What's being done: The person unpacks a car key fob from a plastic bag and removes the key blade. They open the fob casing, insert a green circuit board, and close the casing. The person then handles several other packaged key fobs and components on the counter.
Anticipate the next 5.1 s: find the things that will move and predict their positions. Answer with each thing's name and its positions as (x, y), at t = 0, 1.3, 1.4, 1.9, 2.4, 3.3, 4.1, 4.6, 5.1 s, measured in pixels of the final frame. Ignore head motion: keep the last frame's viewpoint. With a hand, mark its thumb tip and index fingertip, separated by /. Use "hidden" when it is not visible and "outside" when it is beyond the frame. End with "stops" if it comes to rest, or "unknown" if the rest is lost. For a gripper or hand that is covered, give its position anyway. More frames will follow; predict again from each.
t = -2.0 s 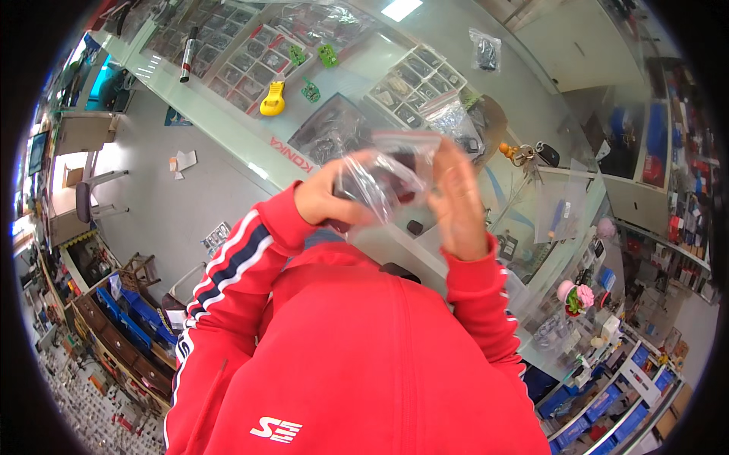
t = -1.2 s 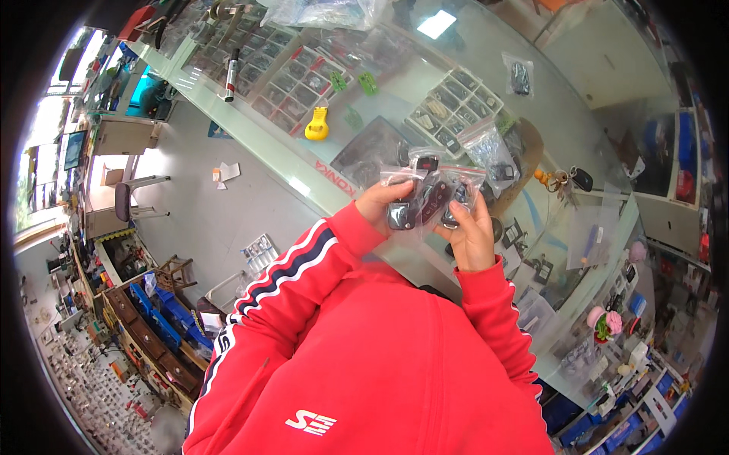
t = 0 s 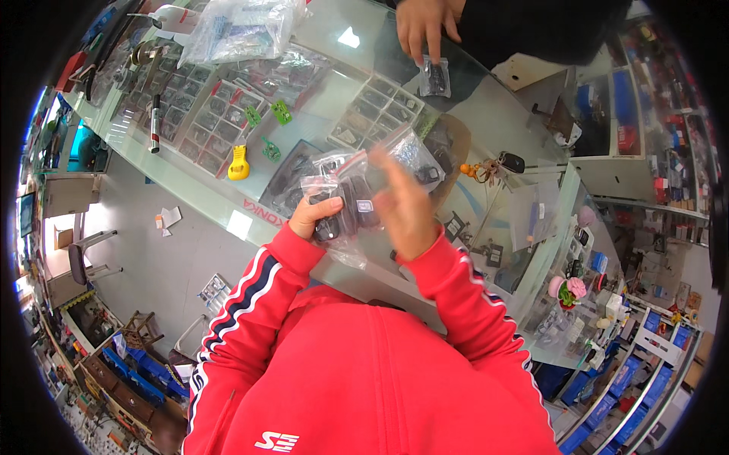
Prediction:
black flip key fob: (327, 218) (318, 229) (321, 228) (314, 221) (313, 223) (315, 225) (306, 227) (296, 225) (303, 235)
clear zip plastic bag: (325, 207) (317, 216) (322, 217) (313, 210) (310, 213) (313, 216) (305, 218) (295, 219) (297, 220)
bagged key fob with red button: (333, 171) (335, 188) (341, 189) (331, 196) (332, 202) (331, 200) (322, 210) (299, 217) (331, 211)
bagged black and silver key fob: (347, 205) (381, 216) (384, 215) (368, 211) (372, 213) (372, 212) (367, 215) stops
bagged key fob with white label: (363, 199) (414, 216) (416, 214) (405, 213) (409, 210) (407, 210) (405, 212) (403, 212) (395, 224)
left hand: (336, 197)/(350, 173) (302, 189)/(345, 162) (298, 179)/(342, 170) (279, 173)/(346, 162) (258, 172)/(340, 153) (303, 194)/(346, 164) (287, 190)/(337, 163) (269, 182)/(322, 179) (305, 208)/(314, 185)
right hand: (380, 189)/(383, 154) (393, 223)/(403, 186) (395, 224)/(402, 191) (387, 219)/(399, 187) (397, 217)/(410, 187) (395, 217)/(406, 186) (397, 222)/(403, 188) (393, 222)/(402, 190) (390, 224)/(392, 210)

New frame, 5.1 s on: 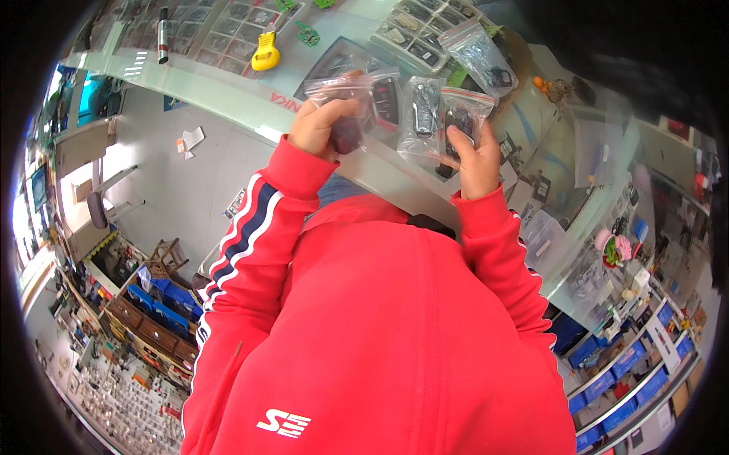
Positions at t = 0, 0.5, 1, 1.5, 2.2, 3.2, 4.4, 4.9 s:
black flip key fob: (345, 133) (337, 100) (349, 98) (339, 123) (367, 222) (426, 23) (446, 4) (449, 24)
clear zip plastic bag: (338, 115) (339, 90) (346, 89) (328, 116) (368, 205) (407, 11) (440, 13) (446, 29)
left hand: (350, 100)/(361, 76) (336, 86)/(339, 50) (336, 77)/(335, 68) (311, 115)/(315, 109) (363, 192)/(336, 199) outside (430, 6)/(435, 8) (436, 28)/(443, 32)
right hand: (451, 128)/(452, 114) (489, 150)/(500, 136) (396, 184)/(399, 165) (351, 171)/(349, 154) (389, 190)/(384, 203) (430, 44)/(442, 20) (481, 15)/(474, 1) (472, 24)/(466, 11)

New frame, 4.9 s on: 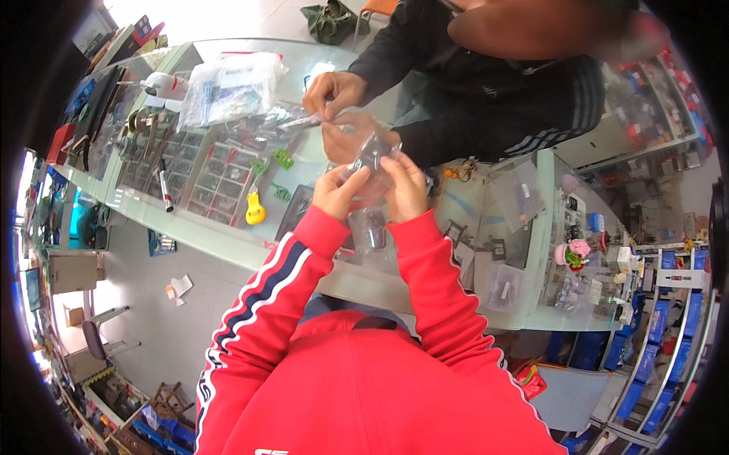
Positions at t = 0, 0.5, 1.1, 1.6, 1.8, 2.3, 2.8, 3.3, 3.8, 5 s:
black flip key fob: (371, 162) (373, 159) (373, 161) (330, 227) (327, 226) (333, 222) (337, 214) (347, 216) (363, 212) (325, 254)
clear zip plastic bag: (370, 166) (362, 167) (361, 169) (336, 218) (333, 216) (333, 214) (327, 207) (337, 218) (353, 213) (316, 247)
left hand: (364, 169)/(370, 168) (344, 170)/(347, 172) (339, 174)/(341, 175) (322, 217)/(320, 213) (323, 214)/(321, 207) (336, 208)/(332, 200) (295, 190)/(298, 181) (301, 234)/(298, 223) (318, 228)/(322, 218) (290, 242)/(287, 244)
right hand: (385, 156)/(380, 146) (391, 153)/(384, 149) (391, 158)/(384, 153) (348, 213)/(342, 202) (349, 204)/(343, 199) (350, 205)/(348, 201) (363, 198)/(356, 179) (368, 213)/(361, 194) (385, 205)/(376, 190) (328, 286)/(318, 227)

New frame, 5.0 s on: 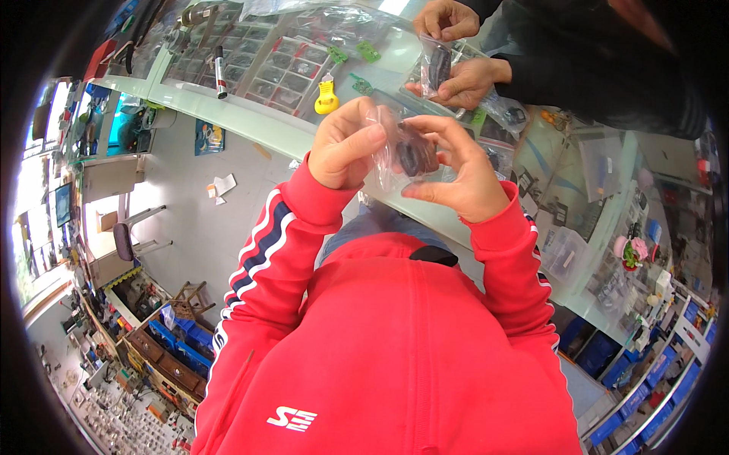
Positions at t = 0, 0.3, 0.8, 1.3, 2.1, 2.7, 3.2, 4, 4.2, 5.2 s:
black flip key fob: (413, 156) (424, 150) (420, 135) (431, 136) (449, 144) (468, 129) (439, 113) (392, 100) (398, 110) (477, 177)
clear zip plastic bag: (400, 148) (405, 142) (411, 138) (425, 134) (474, 155) (407, 132) stops
left hand: (376, 132)/(371, 134) (379, 120)/(376, 125) (411, 134)/(395, 147) (403, 130)/(397, 106) (445, 151)/(436, 95) (365, 116)/(352, 102) (455, 136)/(444, 104) (390, 124)/(392, 83) (400, 129)/(403, 82) (449, 123)/(464, 140)
right hand: (406, 196)/(409, 125) (413, 178)/(427, 132) (404, 160)/(408, 158) (452, 141)/(454, 152) (475, 149)/(467, 138) (495, 141)/(481, 139) (466, 139)/(450, 135) (404, 103)/(412, 78) (412, 122)/(422, 87) (511, 151)/(479, 151)

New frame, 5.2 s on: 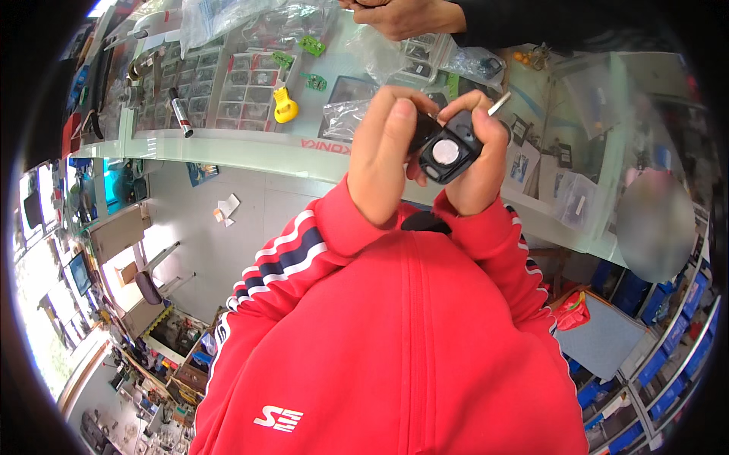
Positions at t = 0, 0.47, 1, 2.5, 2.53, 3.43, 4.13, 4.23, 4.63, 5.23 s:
black flip key fob: (451, 149) (449, 129) (433, 121) (401, 105) (400, 105) (318, 141) (336, 123) (347, 121) (375, 120) (384, 116)
black key fob back cover: (423, 131) (410, 151) (396, 150) (349, 120) (348, 120) (286, 161) hidden hidden hidden hidden
left hand: (400, 101)/(426, 112) (408, 106)/(437, 113) (399, 107)/(437, 115) (384, 122)/(377, 89) (383, 122)/(376, 89) (309, 166)/(302, 137) (346, 146)/(331, 85) (346, 144)/(340, 84) (366, 143)/(360, 73) (371, 126)/(374, 103)
right hand: (482, 110)/(447, 119) (472, 95)/(434, 108) (455, 78)/(408, 98) (451, 63)/(386, 67) (450, 63)/(386, 67) (341, 86)/(300, 116) (337, 122)/(347, 99) (344, 127)/(358, 97) (361, 138)/(380, 99) (388, 132)/(396, 97)

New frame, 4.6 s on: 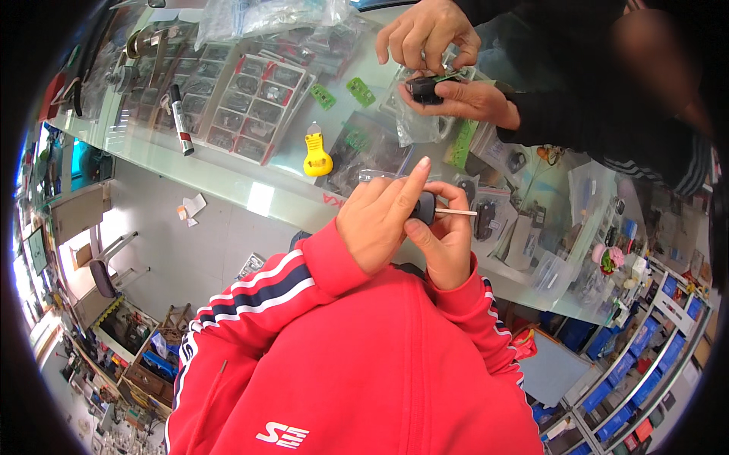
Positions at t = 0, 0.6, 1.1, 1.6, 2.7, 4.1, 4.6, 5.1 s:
black flip key fob: (419, 208) (423, 200) (430, 197) (442, 184) (480, 227) (493, 203) (490, 202) (486, 197)
green circuit board: hidden (437, 71) (437, 71) (437, 71) (437, 71) (438, 91) (441, 77) (437, 41)
left hand: (398, 220)/(422, 161) (411, 209)/(417, 184) (419, 209)/(418, 186) (427, 198)/(435, 173) (444, 212)/(454, 232) (430, 85)/(412, 64) (435, 68)/(430, 71) (433, 46)/(441, 61)
right hand: (404, 225)/(426, 185) (424, 217)/(436, 181) (428, 213)/(437, 181) (445, 201)/(452, 163) (505, 232)/(482, 200) (508, 195)/(483, 168) (498, 196)/(476, 171) (493, 193)/(472, 172)

